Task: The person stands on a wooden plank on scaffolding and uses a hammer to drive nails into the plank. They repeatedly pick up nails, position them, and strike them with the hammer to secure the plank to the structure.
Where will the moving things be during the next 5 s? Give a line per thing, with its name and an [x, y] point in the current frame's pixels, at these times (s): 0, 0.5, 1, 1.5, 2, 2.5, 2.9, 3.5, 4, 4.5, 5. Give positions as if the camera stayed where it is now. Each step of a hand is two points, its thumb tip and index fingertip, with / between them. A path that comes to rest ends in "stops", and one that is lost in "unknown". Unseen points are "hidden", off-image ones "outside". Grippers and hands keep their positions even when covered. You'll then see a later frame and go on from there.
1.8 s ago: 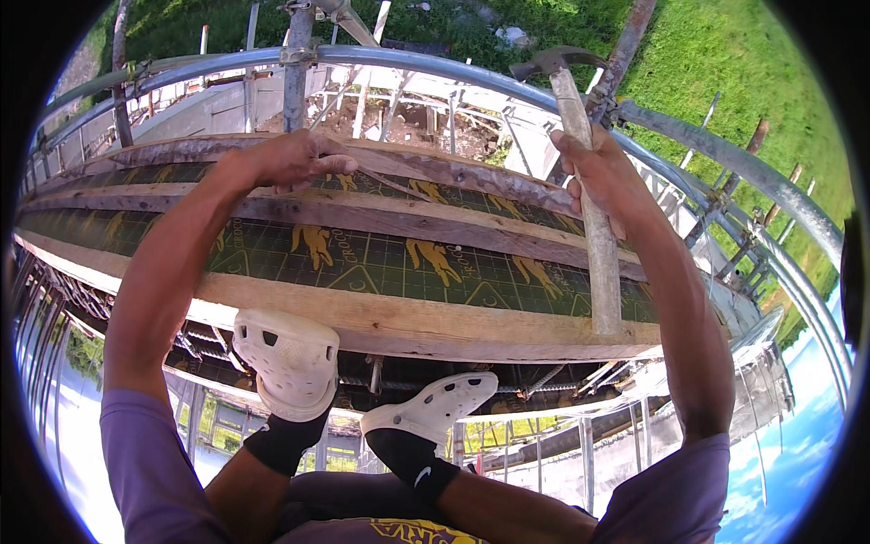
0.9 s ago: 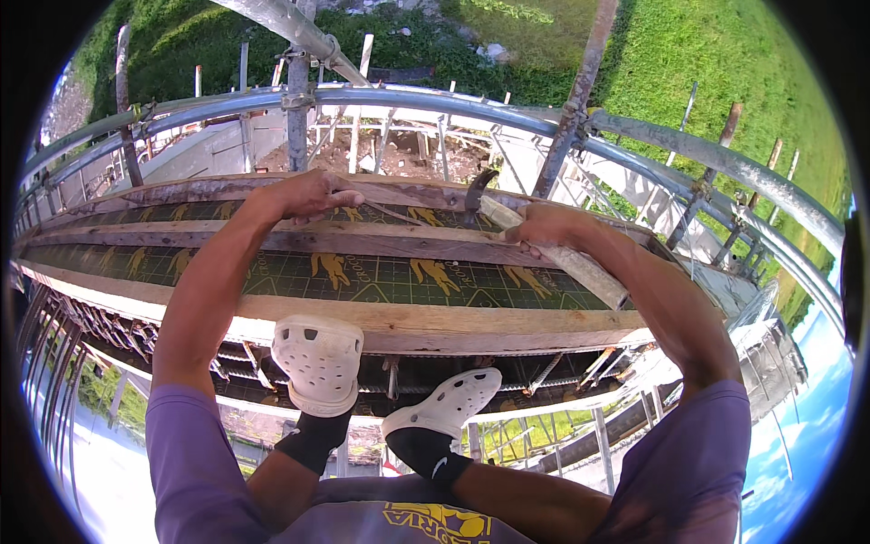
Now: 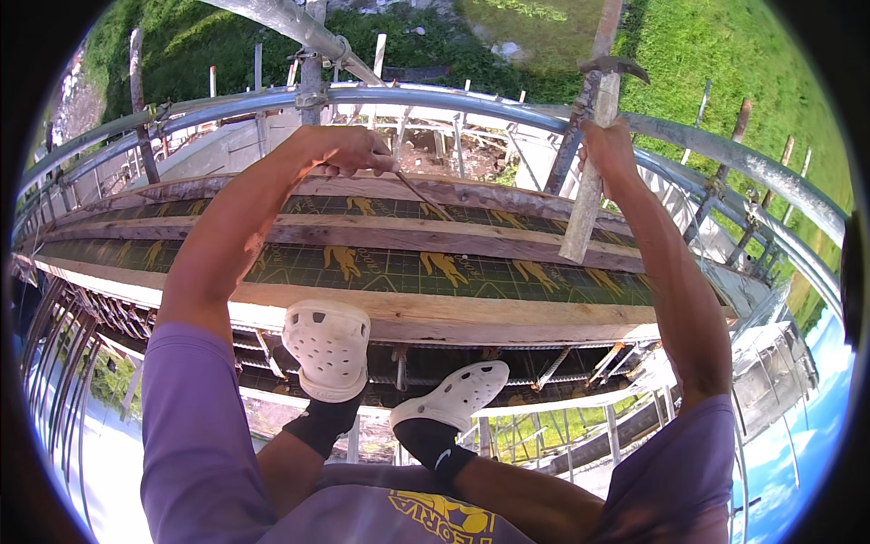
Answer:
claw hammer with wooden handle: [595, 156] [611, 152] [661, 220] [620, 351] [641, 278] [661, 280] [662, 279] [662, 276] [665, 286] [666, 287] [664, 281]
thin metal pry bar: [405, 181] [413, 180] [419, 174] [418, 119] [491, 117] [451, 111] [430, 104] [447, 103] [481, 104] [410, 94] [500, 118]
left hand: [396, 166]/[371, 175] [407, 162]/[372, 167] [415, 162]/[374, 148] [407, 111]/[402, 96] [492, 113]/[492, 97] [443, 107]/[440, 88] [432, 102]/[418, 80] [447, 77]/[448, 63] [484, 72]/[486, 57] [399, 70]/[388, 55] [515, 93]/[522, 89]
right hand: [581, 124]/[589, 130] [602, 110]/[605, 128] [638, 175]/[645, 183] [657, 306]/[658, 300] [657, 272]/[665, 269] [660, 282]/[673, 272] [654, 282]/[667, 273] [649, 278]/[666, 275] [656, 285]/[671, 283] [657, 290]/[668, 285] [649, 281]/[669, 281]

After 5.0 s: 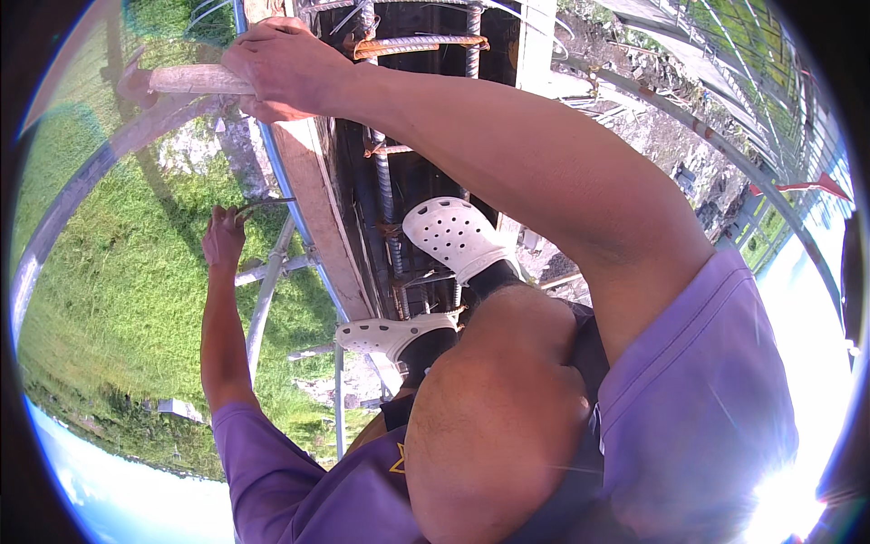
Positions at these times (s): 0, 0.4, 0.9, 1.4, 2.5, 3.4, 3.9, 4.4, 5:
claw hammer with wooden handle: [238, 79] [238, 79] [243, 76] [266, 69] [198, 242] [191, 214] [244, 87] [243, 95] [245, 97]
thin metal pry bar: [258, 204] [255, 187] [261, 169] [271, 192] [275, 196] [278, 186] [299, 216] [279, 228] [267, 171]
left hand: [237, 217]/[233, 207] [236, 197]/[234, 194] [238, 175]/[236, 177] [253, 214]/[246, 197] [241, 178]/[236, 184] [248, 166]/[245, 175] [253, 244]/[267, 240] [237, 257]/[250, 256] [231, 158]/[243, 149]
right hand: [250, 105]/[235, 66] [254, 103]/[238, 66] [252, 94]/[235, 70] [270, 91]/[254, 56] [198, 265]/[189, 233] [201, 235]/[181, 215] [251, 112]/[240, 83] [245, 117]/[234, 89] [246, 117]/[234, 92]

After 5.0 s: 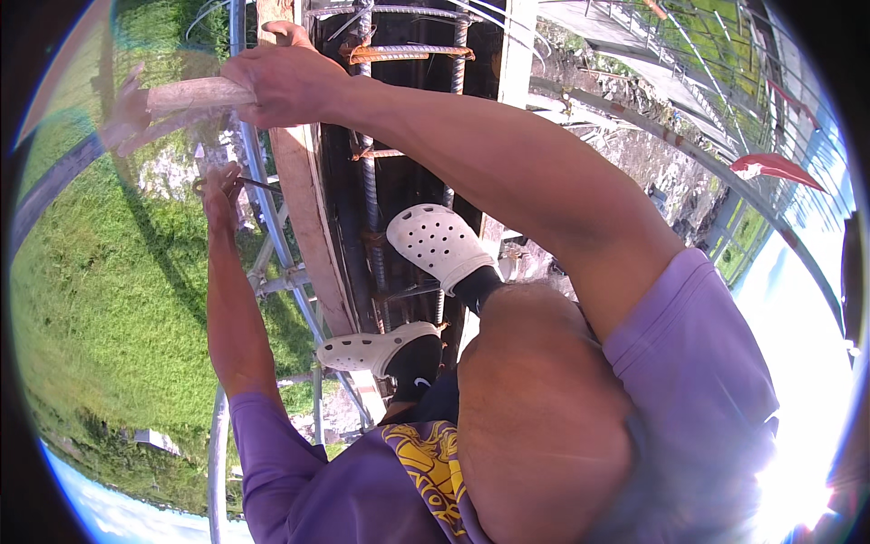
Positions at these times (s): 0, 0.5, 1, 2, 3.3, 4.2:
thin metal pry bar: [250, 182] [258, 254] [250, 232] [242, 216] [246, 213] [293, 255]
left hand: [216, 166]/[228, 159] [225, 273]/[235, 267] [206, 241]/[223, 237] [205, 219]/[216, 216] [203, 216]/[207, 218] [245, 294]/[253, 285]
right hand: [240, 111]/[232, 85] [238, 113]/[225, 89] [237, 113]/[231, 80] [240, 114]/[226, 84] [243, 111]/[229, 84] [263, 102]/[254, 80]

